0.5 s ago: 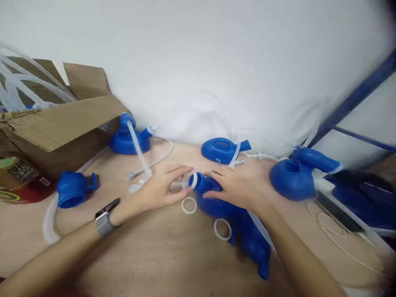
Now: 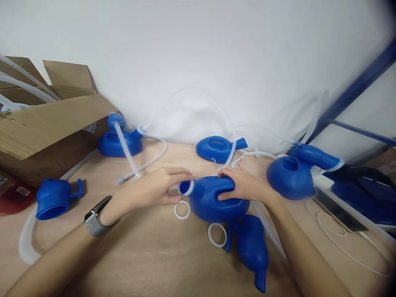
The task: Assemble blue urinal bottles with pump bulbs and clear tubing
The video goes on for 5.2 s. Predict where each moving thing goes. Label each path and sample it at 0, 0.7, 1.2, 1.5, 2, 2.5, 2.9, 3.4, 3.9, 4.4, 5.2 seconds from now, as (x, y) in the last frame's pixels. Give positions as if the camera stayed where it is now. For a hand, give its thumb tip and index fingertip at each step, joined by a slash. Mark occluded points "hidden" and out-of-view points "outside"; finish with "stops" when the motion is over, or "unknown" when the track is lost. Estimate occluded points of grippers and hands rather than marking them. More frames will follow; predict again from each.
blue urinal bottle: (218, 199) (218, 199) (218, 199) (218, 199) (217, 199) (218, 198) (219, 199) (219, 197) (231, 191) stops
white plastic ring: (186, 187) (187, 188) (187, 188) (187, 188) (187, 188) hidden hidden hidden (202, 171) stops
white plastic ring: (182, 210) (182, 210) (182, 210) (182, 210) (182, 210) (182, 210) (182, 210) (182, 210) (183, 211) (173, 210) (168, 209)
narrow blue funnel cup with handle: (251, 244) (251, 244) (251, 244) (251, 244) (251, 244) (251, 244) (251, 244) (251, 244) (251, 244) (227, 238) (188, 228)
left hand: (183, 195)/(195, 181) (180, 193)/(197, 183) (185, 194)/(200, 180) (185, 193)/(201, 179) (187, 194)/(195, 176) (197, 165)/(207, 167) (205, 173)/(206, 160) (202, 186)/(201, 156) (188, 218)/(195, 205) (178, 211)/(182, 201) (164, 218)/(177, 204)
right hand: (216, 199)/(218, 181) (216, 202)/(217, 190) (215, 201)/(219, 191) (215, 201)/(218, 190) (214, 200)/(218, 190) (215, 199)/(218, 190) (214, 199)/(216, 188) (216, 194)/(214, 180) (242, 239)/(236, 217) unknown

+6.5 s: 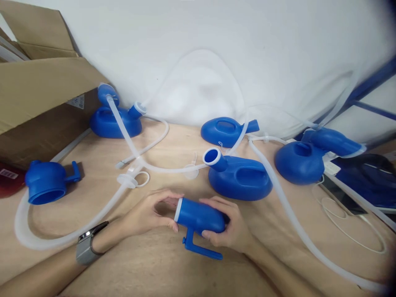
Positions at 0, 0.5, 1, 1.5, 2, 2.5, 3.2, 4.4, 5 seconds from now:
white plastic ring: (178, 210) (180, 215) (183, 220) (193, 188) (209, 169) (205, 173) (199, 192) hidden hidden
narrow blue funnel cup with handle: (201, 218) (202, 223) (208, 226) (212, 198) (221, 183) (217, 186) (212, 203) (222, 226) (221, 220)
clear plastic lid: (191, 171) (191, 171) (191, 171) (191, 171) (191, 175) (190, 180) (197, 191) (206, 224) (204, 209)
left hand: (180, 231)/(185, 198) (180, 238)/(187, 199) (177, 241)/(190, 205) (165, 183)/(165, 173) (161, 179)/(160, 171) (190, 177)/(192, 177) (206, 170)/(206, 175) (222, 249)/(240, 207) (222, 214)/(231, 207)
right hand: (200, 234)/(197, 201) (202, 233)/(195, 207) (208, 209)/(198, 214) (208, 211)/(218, 186) (216, 194)/(231, 176) (213, 197)/(228, 179) (208, 218)/(223, 193) (225, 242)/(221, 203) (219, 236)/(219, 203)

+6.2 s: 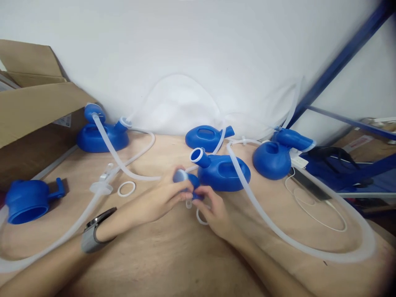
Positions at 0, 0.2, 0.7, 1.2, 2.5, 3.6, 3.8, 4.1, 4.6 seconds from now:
blue urinal bottle: (224, 172) (224, 172) (224, 172) (224, 172) (224, 172) (222, 173) (223, 173) (214, 178) (211, 181)
white plastic ring: (196, 155) (196, 155) (196, 155) (196, 155) (196, 155) (196, 155) (197, 155) (187, 163) hidden
narrow blue funnel cup with handle: (188, 184) (188, 187) (189, 186) (194, 187) (182, 192) (168, 191) stops
clear plastic lid: (181, 176) (181, 181) hidden hidden (175, 192) (151, 196) stops
clear corrugated tube with cap: (14, 265) (14, 265) (14, 265) (14, 265) (14, 265) outside outside (35, 194) (64, 172)
wide blue funnel cup with handle: (28, 201) (28, 201) (28, 201) (28, 201) (28, 201) (28, 201) (28, 201) (54, 190) (55, 193)
left hand: (190, 191)/(190, 195) (192, 201)/(189, 199) (194, 197)/(187, 200) (194, 196)/(193, 199) (167, 199)/(188, 195) (85, 191)/(85, 181) (103, 189)/(116, 171) (156, 157)/(162, 145) (178, 167)/(186, 159)
right hand: (194, 199)/(193, 195) (195, 198)/(194, 196) (197, 213)/(196, 197) (200, 202)/(202, 197) (193, 203)/(188, 202) (231, 167)/(233, 151) (230, 165)/(233, 156) (225, 165)/(224, 161) (222, 168)/(221, 162)

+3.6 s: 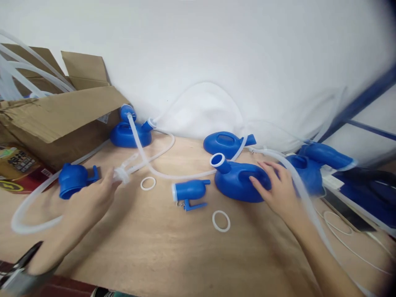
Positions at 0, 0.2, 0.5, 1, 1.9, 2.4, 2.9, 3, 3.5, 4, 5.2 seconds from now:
blue urinal bottle: (242, 181) (242, 182) (232, 185) (229, 188) (229, 188) (229, 189) (229, 189) (228, 189) (228, 190) (228, 194) (227, 193)
white plastic ring: (217, 160) (217, 160) (206, 166) hidden hidden hidden hidden hidden hidden hidden hidden
clear corrugated tube with cap: (22, 229) (48, 201) (91, 176) (112, 161) (134, 150) (135, 152) (137, 158) (134, 159) (123, 173) (116, 175) (125, 170)
wide blue funnel cup with handle: (74, 179) (74, 179) (95, 175) (96, 177) (93, 176) stops
left hand: (117, 180)/(116, 171) (136, 179)/(145, 165) (180, 158)/(186, 147) (200, 169)/(208, 163) (205, 176)/(216, 171) (200, 180)/(213, 168) (207, 182)/(215, 164) (207, 183)/(213, 163) (220, 185)/(215, 170) (214, 174)/(211, 171) (214, 170)/(213, 170)
right hand: (253, 177)/(256, 160) (252, 175)/(254, 165) (246, 173)/(245, 170) (243, 176)/(241, 170) (244, 178)/(242, 171) (244, 179)/(243, 172) (244, 178)/(242, 172) (244, 178)/(242, 172) (243, 178)/(242, 174) (217, 172)/(218, 170) (218, 171)/(220, 170)

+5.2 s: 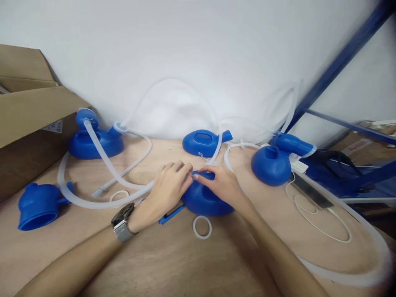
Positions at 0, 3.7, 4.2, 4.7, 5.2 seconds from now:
blue urinal bottle: (207, 196) (231, 183) (217, 195) (215, 200) (220, 220)
clear corrugated tube with cap: (71, 196) outside (330, 202) (175, 80) outside
left hand: (189, 174)/(190, 174) outside unknown
right hand: (194, 174)/(197, 173) (229, 153)/(236, 157) (214, 164)/(214, 165) (206, 168)/(206, 170) (211, 206)/(202, 177)

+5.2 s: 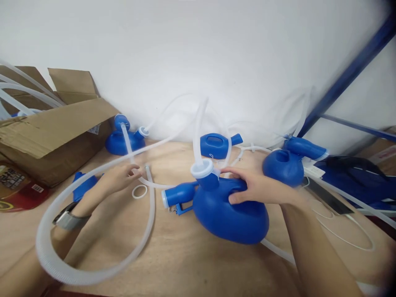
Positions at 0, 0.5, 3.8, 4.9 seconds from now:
blue urinal bottle: (230, 210) (247, 201) (260, 182) hidden
narrow blue funnel cup with handle: (179, 195) (179, 195) (221, 150) (218, 182)
clear plastic lid: (165, 199) (165, 199) (242, 138) (242, 175)
clear corrugated tube with cap: (62, 198) (76, 211) (37, 246) (44, 235)
left hand: (143, 171)/(139, 170) (155, 173)/(152, 172) (175, 164)/(179, 159) (174, 171)/(160, 191)
right hand: (222, 196)/(214, 173) (233, 190)/(227, 172) (231, 159)/(216, 130) (224, 191)/(240, 194)

